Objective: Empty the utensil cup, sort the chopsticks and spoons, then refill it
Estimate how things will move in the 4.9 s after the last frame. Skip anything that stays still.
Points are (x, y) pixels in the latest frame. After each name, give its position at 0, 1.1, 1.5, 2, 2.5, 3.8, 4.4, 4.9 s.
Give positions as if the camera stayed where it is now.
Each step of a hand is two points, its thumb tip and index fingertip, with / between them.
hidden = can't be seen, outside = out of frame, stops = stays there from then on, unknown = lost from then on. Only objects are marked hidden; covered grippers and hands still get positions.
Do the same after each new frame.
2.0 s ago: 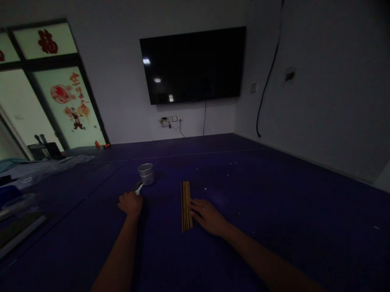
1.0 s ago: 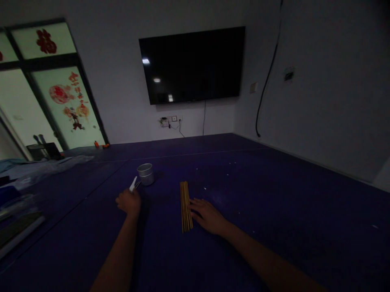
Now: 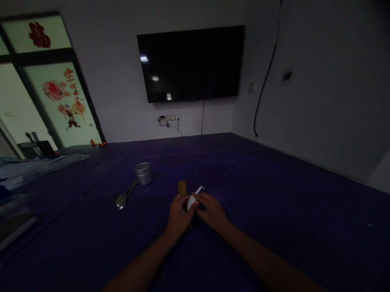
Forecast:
white ceramic soup spoon: (194, 198) (198, 206) stops
wide metal spoon: (126, 195) (126, 195) (126, 195) (126, 195) (126, 195) (126, 195) (126, 195) (133, 191)
left hand: (197, 202)/(195, 199) (188, 206)/(185, 202) (188, 206)/(188, 203) (187, 207)/(188, 203) (187, 207)/(190, 197) (190, 202)/(191, 198) (130, 190)/(125, 190) (129, 196)/(122, 199)
right hand: (197, 207)/(190, 195) (205, 204)/(194, 204) (197, 209)/(191, 204) (194, 210)/(189, 202) (194, 209)/(189, 201) (194, 209)/(189, 199) (193, 205)/(191, 194) (193, 206)/(190, 194)

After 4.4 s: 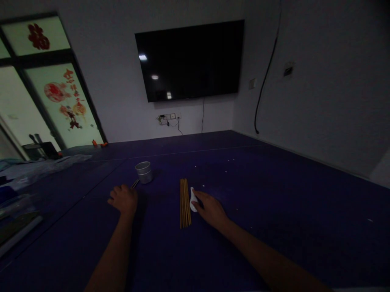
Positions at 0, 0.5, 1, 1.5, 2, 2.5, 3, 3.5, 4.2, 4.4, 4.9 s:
wide metal spoon: (134, 186) (132, 189) (132, 190) (143, 166) (189, 193) (193, 193) (198, 199) (202, 199) (196, 189) (198, 186) (203, 193)
left hand: (132, 189)/(127, 189) (131, 195)/(124, 197) (127, 196)/(127, 195) (139, 180)/(138, 174) (182, 199)/(186, 190) (185, 200)/(187, 193) (192, 209)/(195, 195) (201, 215)/(197, 198) (195, 203)/(192, 191) (196, 205)/(194, 191) (188, 197)/(186, 200)
right hand: (193, 202)/(191, 192) (194, 203)/(191, 192) (194, 204)/(190, 192) (196, 198)/(193, 183) (200, 194)/(196, 182) (201, 191)/(199, 185) (209, 189)/(205, 181) (209, 188)/(209, 174) (200, 190)/(201, 197) (197, 192)/(195, 198) (205, 189)/(201, 193)

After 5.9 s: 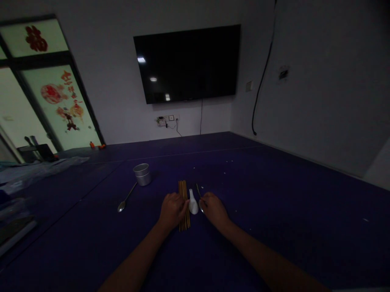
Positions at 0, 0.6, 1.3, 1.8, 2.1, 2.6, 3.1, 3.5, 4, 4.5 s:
long slender metal spoon: (127, 198) (127, 198) (127, 198) (130, 192) (130, 192) (135, 174) (206, 197) (209, 188) (202, 186) (203, 178)
left hand: (188, 201)/(185, 206) (186, 200)/(184, 205) (145, 186)/(143, 183) (128, 200)/(125, 201) (128, 201)/(129, 200) (142, 185)/(141, 180) (189, 205)/(195, 198) (196, 209)/(194, 198) (197, 211)/(193, 203) (198, 211)/(190, 203)
right hand: (202, 200)/(199, 205) (202, 200)/(200, 206) (200, 198)/(197, 205) (198, 199)/(194, 202) (198, 198)/(194, 200) (200, 194)/(194, 190) (195, 203)/(187, 201) (204, 192)/(198, 199) (196, 195)/(192, 196) (199, 193)/(196, 184)

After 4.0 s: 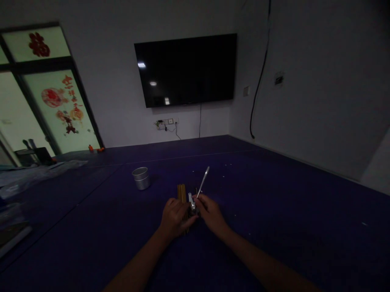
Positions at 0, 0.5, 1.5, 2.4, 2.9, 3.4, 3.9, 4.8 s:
long slender metal spoon: (200, 190) (201, 182) (206, 201) (205, 202) (205, 201) (205, 202) hidden hidden
left hand: (196, 216)/(192, 207) (197, 216)/(188, 207) (193, 210)/(186, 208) (192, 209)/(185, 209) (192, 208)/(186, 209) (186, 203)/(183, 204) (150, 186)/(143, 176) (148, 186)/(148, 184)
right hand: (195, 200)/(190, 200) (198, 197)/(195, 188) (211, 202)/(207, 209) (209, 203)/(207, 208) (209, 204)/(207, 209) (208, 202)/(205, 206) (202, 199)/(197, 196) (200, 199)/(197, 192)

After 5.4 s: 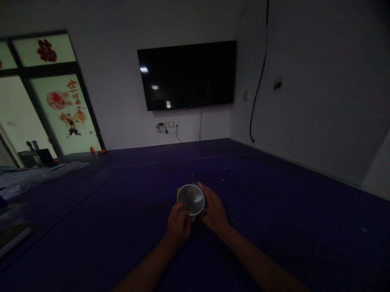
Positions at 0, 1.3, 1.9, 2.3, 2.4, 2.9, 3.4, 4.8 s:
metal utensil cup: (191, 201) (219, 186) stops
left hand: (186, 214)/(190, 212) (176, 201)/(174, 213) (176, 201)/(175, 212) (177, 201)/(175, 212) (177, 201)/(175, 212) (177, 202)/(174, 212) (178, 204)/(173, 212) (178, 209)/(174, 215)
right hand: (196, 206)/(198, 186) (211, 192)/(229, 179) (199, 199)/(204, 212) (201, 197)/(206, 210) (201, 197)/(206, 210) (201, 198)/(205, 210) (200, 198)/(205, 210) (201, 200)/(202, 208)

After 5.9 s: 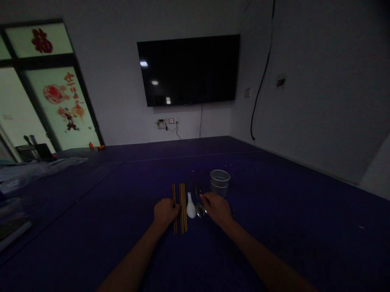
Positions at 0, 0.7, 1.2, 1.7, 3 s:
pair of wooden chopsticks: (174, 208) (173, 209) (173, 209) (182, 197) (239, 169)
left hand: (176, 204)/(172, 210) (176, 206)/(171, 209) (175, 206)/(171, 210) (182, 202)/(179, 203) (183, 198)/(179, 201)
right hand: (201, 196)/(203, 204) (201, 196)/(203, 204) (201, 196)/(203, 204) (197, 195)/(195, 200) (235, 166)/(231, 172)

